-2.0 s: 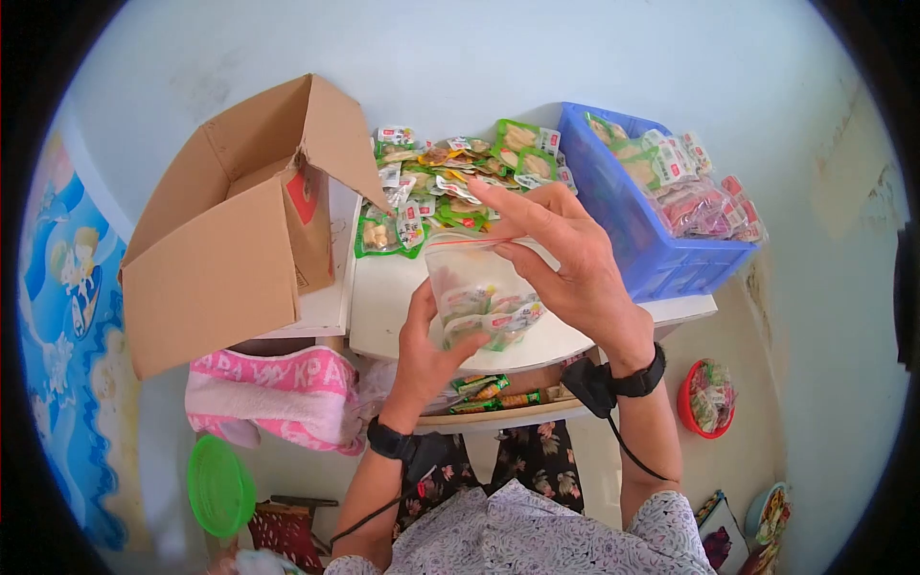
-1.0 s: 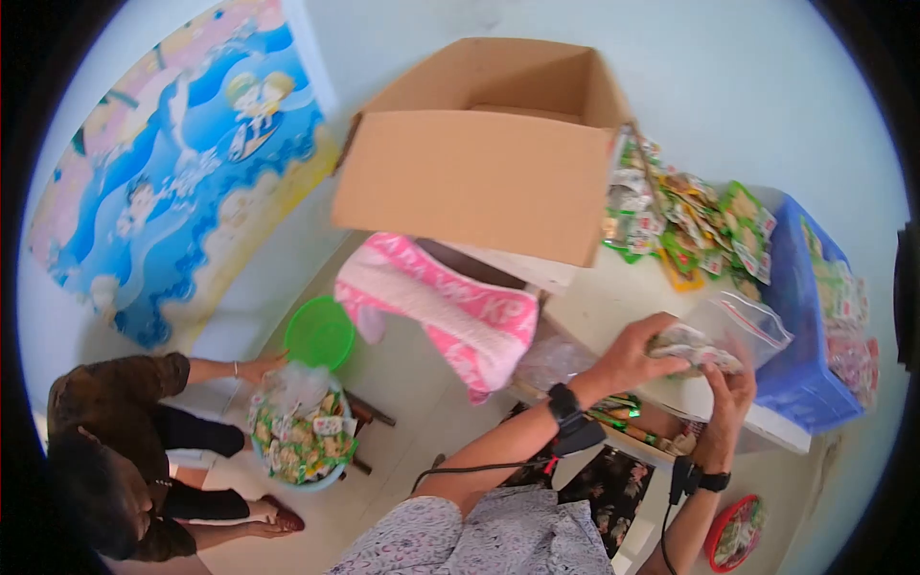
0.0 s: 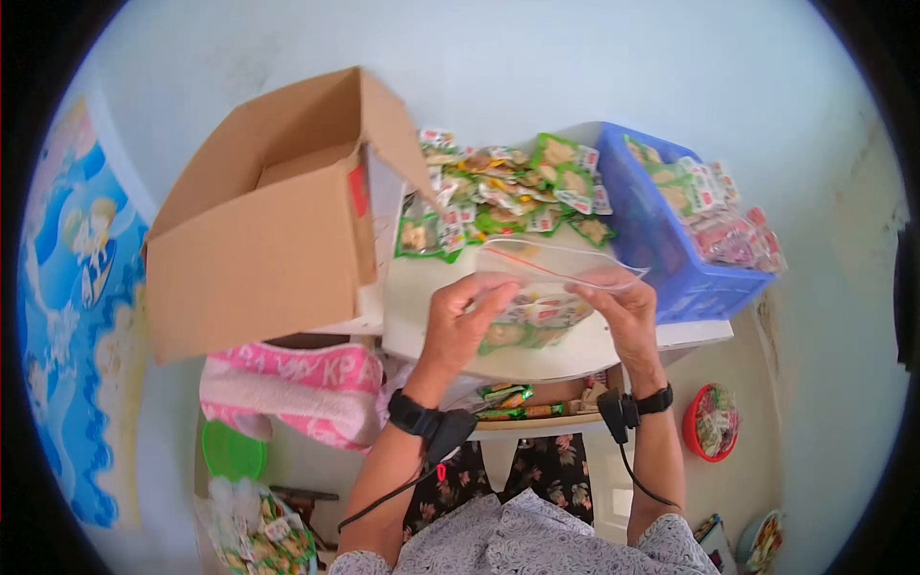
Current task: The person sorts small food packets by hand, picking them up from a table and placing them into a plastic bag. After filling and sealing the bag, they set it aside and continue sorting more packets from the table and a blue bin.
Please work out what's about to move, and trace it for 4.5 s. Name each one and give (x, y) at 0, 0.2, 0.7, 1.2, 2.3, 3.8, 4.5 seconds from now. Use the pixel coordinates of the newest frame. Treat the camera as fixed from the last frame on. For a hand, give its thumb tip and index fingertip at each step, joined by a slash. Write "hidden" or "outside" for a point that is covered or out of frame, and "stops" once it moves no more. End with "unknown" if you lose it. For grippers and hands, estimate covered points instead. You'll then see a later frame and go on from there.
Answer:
clear zip bag of green packets: (543, 298) (541, 303) (544, 297) (534, 319) (522, 332) (707, 155) (677, 180)
left hand: (509, 293)/(516, 283) (505, 283)/(516, 276) (510, 275)/(516, 270) (512, 272)/(476, 212) (513, 358)/(497, 265) (524, 377)/(498, 289) (517, 362)/(505, 294)
right hand: (583, 292)/(577, 280) (592, 285)/(583, 280) (615, 269)/(601, 278) (578, 293)/(589, 310) (550, 346)/(549, 309) (731, 152)/(734, 167) (674, 161)/(690, 163)

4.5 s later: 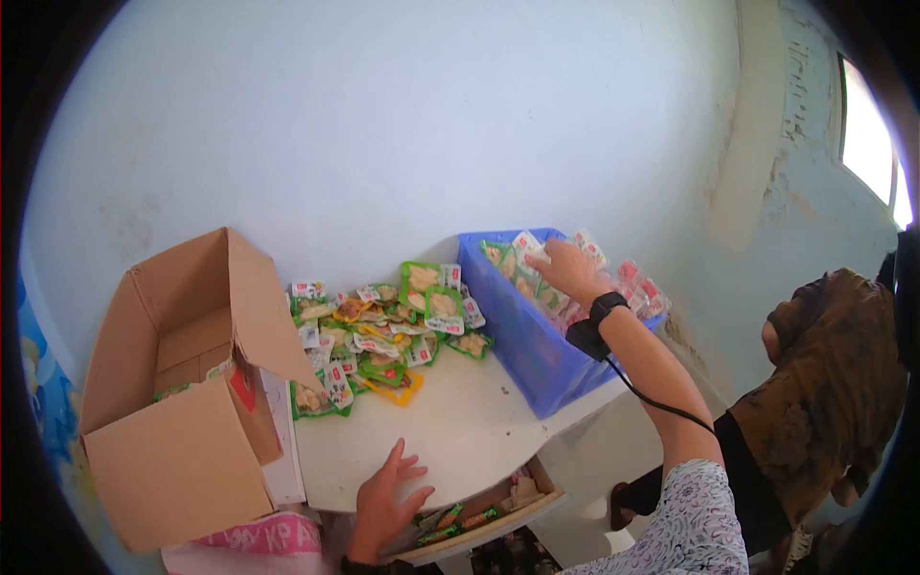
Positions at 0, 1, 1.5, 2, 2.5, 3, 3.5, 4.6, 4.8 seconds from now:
clear zip bag with red seal: hidden hidden (386, 528) (444, 525) (478, 502) (505, 506) (473, 518) (413, 461) (425, 452)
left hand: (432, 493)/(400, 439) (400, 541)/(394, 525) (377, 545)/(374, 535) (414, 529)/(414, 526) (496, 527)/(424, 483) (461, 534)/(441, 505) (388, 514)/(387, 503) (364, 481)/(337, 448) (382, 465)/(357, 429)
right hand: (530, 258)/(547, 251) (483, 543)/(483, 528) (487, 538)/(486, 530) (498, 533)/(501, 503) (506, 504)/(496, 503) (545, 493)/(531, 500) (534, 486)/(523, 491) (475, 449)/(477, 440) (487, 435)/(486, 430)

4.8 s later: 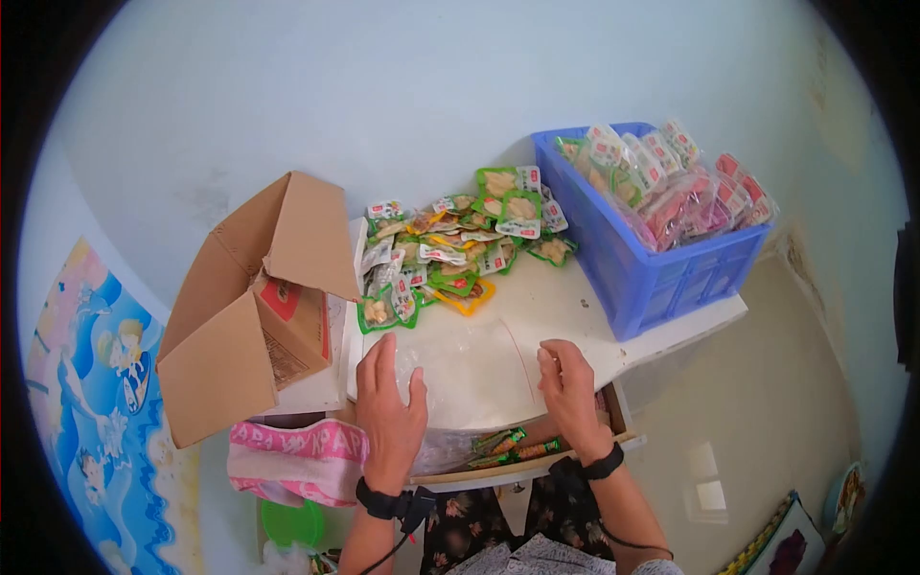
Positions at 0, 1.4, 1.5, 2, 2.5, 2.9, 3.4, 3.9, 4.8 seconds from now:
clear zip bag with red seal: (467, 367) (479, 366) (483, 371) (488, 401) (470, 390) (469, 388) (454, 384) (448, 391) (452, 405)
yellow-edged snack packet: hidden (430, 238) (442, 248) (519, 266) (493, 280) stops
left hand: (415, 376)/(388, 337) (463, 278)/(473, 249) (482, 290)/(489, 258) (521, 341)/(540, 289) (449, 430)/(452, 406) (468, 427)/(477, 402) (433, 412)/(439, 388) (502, 406)/(482, 408) (492, 445)/(489, 447)
right hand: (544, 353)/(545, 348) (541, 366)/(544, 353) (539, 366)/(544, 354) (531, 376)/(537, 367) (524, 402)/(527, 383) (537, 420)/(538, 401) (519, 422)/(526, 406) (517, 442)/(518, 435) (499, 432)/(501, 406)

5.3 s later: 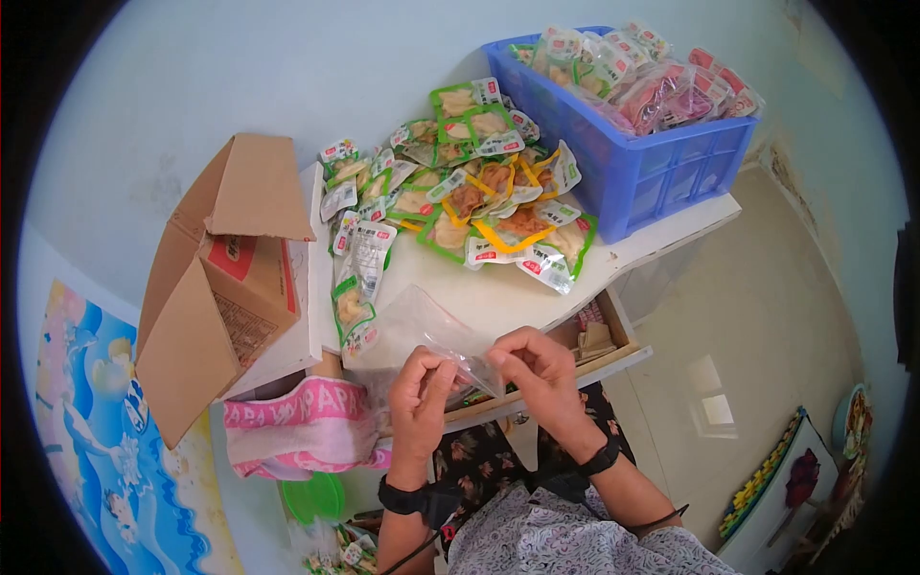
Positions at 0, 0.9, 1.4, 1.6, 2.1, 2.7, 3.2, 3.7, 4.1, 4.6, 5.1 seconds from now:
clear zip bag with red seal: (424, 345) (418, 315) (414, 331) (415, 330) (419, 327) (441, 319) (459, 336) (427, 330) (423, 330) (440, 341) (457, 333)
yellow-edged snack packet: (520, 226) (520, 226) (510, 228) (530, 276) (533, 329) (549, 323) (482, 352) (464, 335) (464, 339) (470, 349) (487, 346)
yellow-edged snack packet: hidden hidden hidden hidden hidden hidden hidden (507, 200) (496, 206) (588, 250) (535, 308)
left hand: (451, 365)/(455, 371) (435, 333)/(429, 316) (445, 332)/(443, 326) (449, 333)/(442, 327) (457, 331)/(448, 323) (471, 319)/(471, 332) (476, 315)/(480, 322) (444, 308)/(452, 316) (451, 316)/(455, 323) (461, 327)/(453, 334) (474, 303)/(472, 303)
right hand: (494, 356)/(494, 356) (539, 276)/(539, 254) (549, 240)/(546, 226) (559, 303)/(553, 290) (563, 320)/(582, 286) (599, 331)/(604, 320) (496, 330)/(495, 317) (540, 227)/(540, 206) (519, 203)/(524, 201) (599, 265)/(614, 266) (582, 340)/(587, 333)

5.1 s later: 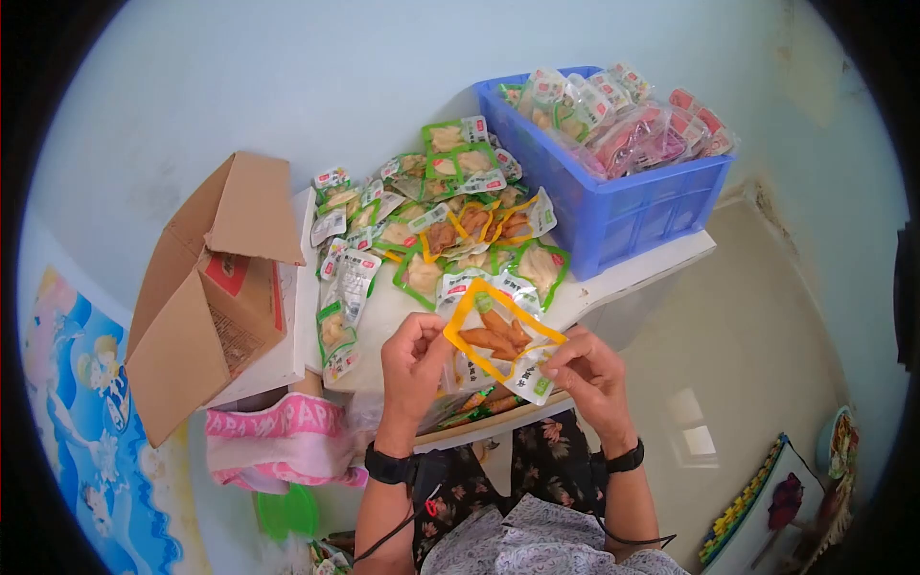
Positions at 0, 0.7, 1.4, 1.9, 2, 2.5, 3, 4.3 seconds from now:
clear zip bag with red seal: (431, 359) (435, 356) (416, 359) (413, 355) (413, 352) (418, 340) (419, 342) (437, 338)
yellow-edged snack packet: (460, 374) (409, 372) (418, 377) (427, 365) (429, 361) (442, 363) (441, 365) hidden
yellow-edged snack packet: (503, 339) (459, 319) (401, 339) (401, 333) (400, 329) (404, 317) (403, 315) (432, 325)
yellow-edged snack packet: (473, 220) (473, 220) (473, 220) (473, 220) (473, 220) (473, 220) (488, 229) (451, 433)
yellow-edged snack packet: hidden hidden hidden hidden hidden hidden (482, 223) (451, 379)
left hand: (448, 332)/(446, 333) (472, 336)/(469, 327) (428, 373)/(416, 354) (424, 377)/(413, 357) (426, 370)/(414, 356) (428, 350)/(424, 330) (424, 351)/(424, 328) (430, 408)/(372, 366)
right hand: (547, 370)/(551, 364) (500, 333)/(500, 310) (457, 341)/(462, 302) (470, 328)/(467, 319) (478, 316)/(474, 307) (515, 246)/(500, 229) (478, 240)/(462, 228) (559, 417)/(551, 347)

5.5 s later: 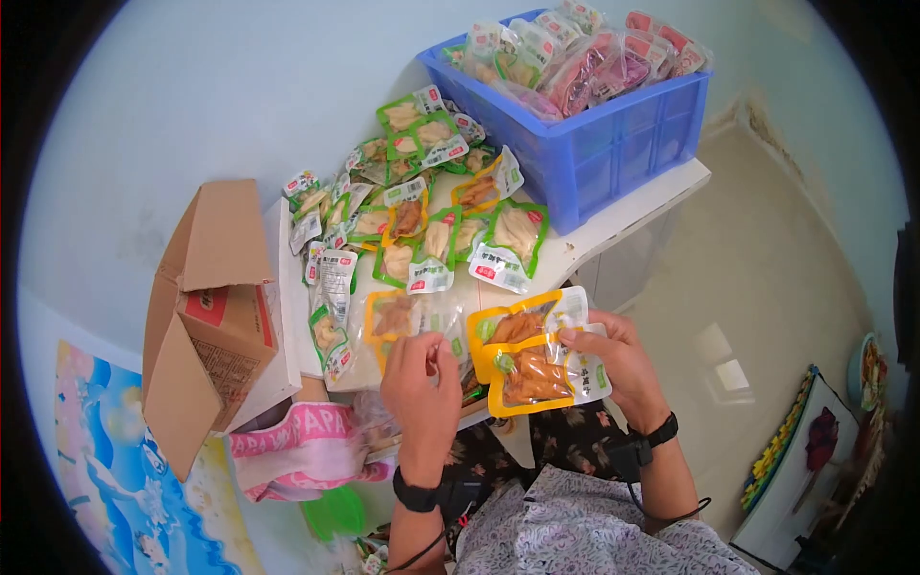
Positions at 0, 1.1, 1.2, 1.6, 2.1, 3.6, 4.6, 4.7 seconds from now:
yellow-edged snack packet: (546, 375) (410, 362) (403, 359) (423, 364) (435, 370) (393, 356) stops
yellow-edged snack packet: (525, 325) (407, 311) (406, 309) (397, 318) (403, 317) (370, 308) (377, 311) (379, 310)
yellow-edged snack packet: (487, 184) (487, 184) (487, 184) (487, 184) (487, 184) (517, 239) (539, 287) (534, 288)
left hand: (445, 347)/(438, 340) (475, 344)/(471, 333) (471, 347)/(461, 333) (435, 372)/(392, 338) (446, 399)/(413, 351) (395, 378)/(379, 335) (406, 389)/(379, 339) (405, 394)/(374, 347)
right hand: (564, 335)/(553, 320) (453, 342)/(446, 306) (454, 337)/(449, 296) (461, 345)/(459, 316) (484, 323)/(470, 295) (541, 252)/(556, 232) (573, 297)/(570, 300) (567, 299)/(565, 300)

